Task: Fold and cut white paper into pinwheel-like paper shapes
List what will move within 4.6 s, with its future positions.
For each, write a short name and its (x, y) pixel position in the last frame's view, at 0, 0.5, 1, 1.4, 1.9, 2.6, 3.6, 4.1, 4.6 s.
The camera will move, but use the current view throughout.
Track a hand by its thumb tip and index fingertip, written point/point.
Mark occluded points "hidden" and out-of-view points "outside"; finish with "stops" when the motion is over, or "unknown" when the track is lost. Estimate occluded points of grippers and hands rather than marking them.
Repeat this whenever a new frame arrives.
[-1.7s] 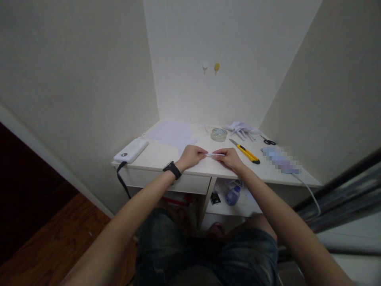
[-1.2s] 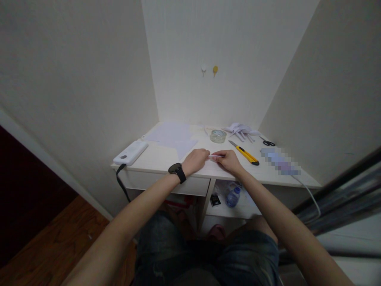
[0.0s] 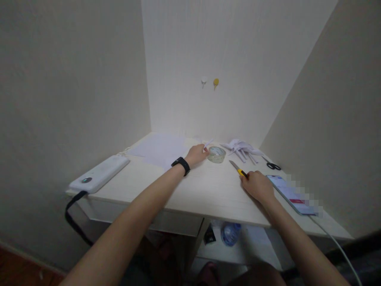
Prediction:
small rolled white paper strip: (206, 147) (211, 149) (211, 149) (210, 148) (210, 148) (205, 150) (192, 139) (207, 141) (213, 155)
yellow utility knife: (243, 173) (237, 163) (225, 161) (222, 158) (220, 156) (225, 153) (225, 152) (246, 172) (248, 185)
left hand: (209, 152)/(206, 152) (209, 153)/(207, 154) (209, 152)/(207, 155) (207, 152)/(206, 154) (207, 152)/(206, 154) (207, 152)/(206, 155) (197, 142)/(197, 144) (212, 145)/(212, 147) (219, 160)/(218, 162)
right hand: (242, 176)/(248, 180) (237, 168)/(238, 163) (229, 167)/(228, 158) (226, 164)/(226, 155) (225, 161)/(226, 156) (218, 150)/(220, 153) (220, 151)/(226, 151) (241, 168)/(243, 171) (233, 164)/(234, 164)

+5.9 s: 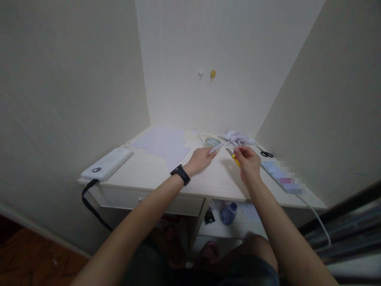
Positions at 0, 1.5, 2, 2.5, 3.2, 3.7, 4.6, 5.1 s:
small rolled white paper strip: (215, 149) (218, 162) (218, 164) (219, 166) (219, 166) (218, 165) (220, 167) (221, 166)
left hand: (216, 153)/(216, 155) (215, 161)/(214, 168) (215, 162)/(214, 170) (216, 163)/(215, 170) (216, 163)/(214, 170) (216, 163)/(214, 171) (219, 165)/(217, 167) (219, 165)/(217, 167)
right hand: (233, 149)/(235, 147) (221, 162)/(222, 162) (220, 165)/(220, 166) (220, 165)/(221, 164) (224, 163)/(223, 161) (220, 167)/(217, 165) (218, 171)/(223, 173) (219, 172)/(224, 172)

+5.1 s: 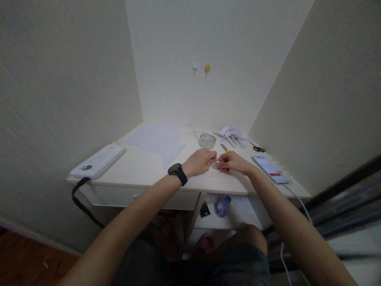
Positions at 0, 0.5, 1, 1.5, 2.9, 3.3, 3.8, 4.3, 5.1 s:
left hand: (215, 160)/(213, 162) (212, 156)/(213, 159) (209, 154)/(212, 156) (213, 157)/(213, 158) (212, 162)/(210, 164) stops
right hand: (215, 167)/(219, 167) (216, 161)/(214, 161) (220, 158)/(219, 155) (220, 157)/(219, 157) (217, 163)/(216, 165) (217, 165)/(217, 167) (216, 164)/(217, 166) (215, 165)/(214, 165) (214, 166)/(213, 167)

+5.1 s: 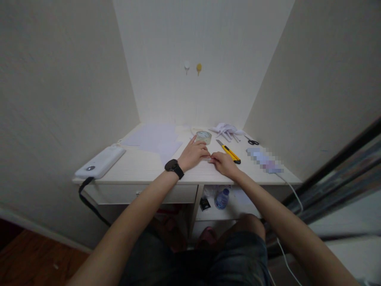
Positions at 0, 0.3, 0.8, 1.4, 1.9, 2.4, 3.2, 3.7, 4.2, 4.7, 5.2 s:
small rolled white paper strip: (210, 158) (210, 158) (210, 157) hidden hidden hidden hidden hidden hidden (211, 143) (212, 149)
left hand: (208, 156)/(210, 157) (209, 157)/(208, 158) (209, 155)/(207, 157) (208, 156)/(207, 158) (208, 154)/(206, 157) (206, 154)/(206, 157) (207, 153)/(207, 156) (207, 155)/(207, 158) (208, 152)/(208, 155) (208, 142)/(210, 141) (208, 146)/(213, 146)
right hand: (210, 160)/(209, 162) (211, 159)/(209, 159) (213, 158)/(211, 159) (213, 157)/(213, 159) (211, 155)/(212, 158) (210, 156)/(210, 158) (210, 156)/(211, 159) (210, 157)/(212, 160) (210, 156)/(212, 157) (214, 143)/(209, 145) (211, 147)/(214, 151)

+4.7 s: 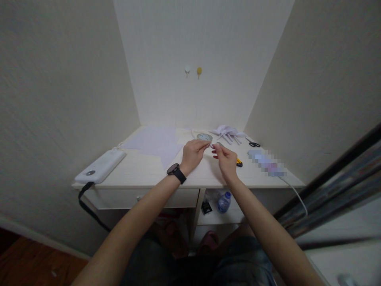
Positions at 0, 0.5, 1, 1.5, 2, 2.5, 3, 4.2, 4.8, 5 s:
small rolled white paper strip: (212, 146) (213, 152) (214, 158) (209, 161) (205, 162) (206, 166) (205, 166) (202, 169) (198, 169) (198, 169)
yellow utility knife: (235, 158) (235, 158) (235, 158) (235, 158) (235, 158) (235, 158) (235, 158) (232, 153) (225, 157) (228, 149)
left hand: (209, 145)/(211, 144) (209, 150)/(214, 150) (209, 158)/(213, 159) (207, 162)/(209, 162) (202, 164)/(204, 163) (204, 167)/(206, 168) (203, 166)/(204, 168) (202, 169)/(205, 169) (204, 159)/(205, 158) (202, 155)/(203, 156)
right hand: (215, 146)/(210, 148) (212, 150)/(215, 154) (213, 161)/(215, 161) (212, 163)/(213, 163) (208, 162)/(209, 165) (207, 166)/(210, 170) (206, 167)/(211, 170) (232, 155)/(237, 156) (232, 159)/(227, 152) (236, 149)/(248, 135)

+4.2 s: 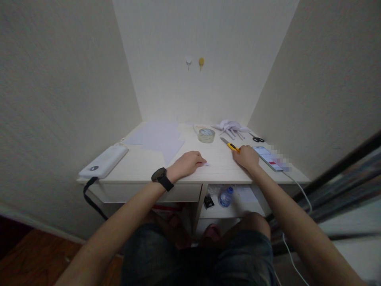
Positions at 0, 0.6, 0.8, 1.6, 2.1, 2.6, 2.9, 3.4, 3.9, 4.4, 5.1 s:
yellow utility knife: (235, 149) (228, 152) (231, 144) (242, 148) (243, 151) stops
left hand: (204, 165)/(207, 165) (206, 155)/(207, 154) (204, 150)/(205, 151) (205, 159)/(207, 159) (203, 165)/(207, 167) (203, 165)/(207, 168) (204, 165)/(207, 169) (204, 166)/(206, 169) (203, 165)/(206, 167) (202, 165)/(204, 164) (202, 165)/(202, 164)
right hand: (234, 150)/(240, 152) (234, 154)/(230, 148) (239, 144)/(252, 130) (221, 151)/(223, 151) (217, 158)/(219, 156) (216, 160)/(218, 157) (216, 160)/(219, 157) (216, 160)/(218, 157) (215, 161)/(217, 159) stops

